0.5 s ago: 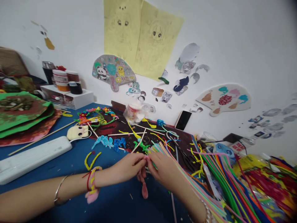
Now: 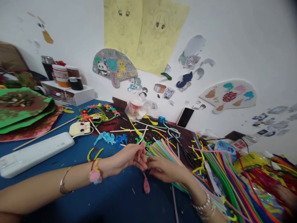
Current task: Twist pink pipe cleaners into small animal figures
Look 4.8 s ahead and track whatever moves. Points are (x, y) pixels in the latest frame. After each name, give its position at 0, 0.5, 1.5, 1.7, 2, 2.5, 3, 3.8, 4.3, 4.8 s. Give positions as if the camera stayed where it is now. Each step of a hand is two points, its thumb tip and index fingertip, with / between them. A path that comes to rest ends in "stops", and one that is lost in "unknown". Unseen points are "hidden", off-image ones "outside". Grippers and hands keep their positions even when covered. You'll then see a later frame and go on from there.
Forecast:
pink pipe cleaner loop: (140, 154) (143, 152) (145, 151) (144, 151) (145, 156) (147, 168) (144, 172) (111, 156) (111, 153) (112, 157)
pink pipe cleaner loop: (146, 185) (147, 174) (148, 152) (148, 152) (149, 157) (151, 167) (150, 171) (116, 157) (118, 155) (118, 155)
left hand: (147, 145)/(148, 158) (148, 148)/(149, 153) (151, 156)/(151, 150) (150, 153)/(150, 150) (150, 152)/(150, 159) (152, 165)/(152, 167) (150, 163)/(151, 170) (118, 153)/(117, 157) (114, 150)/(119, 148) (113, 153)/(115, 152)
right hand: (151, 173)/(143, 173) (147, 173)/(142, 174) (149, 151)/(152, 155) (150, 151)/(151, 156) (152, 152)/(150, 153) (151, 157)/(150, 160) (152, 163)/(150, 166) (151, 164)/(149, 168) stops

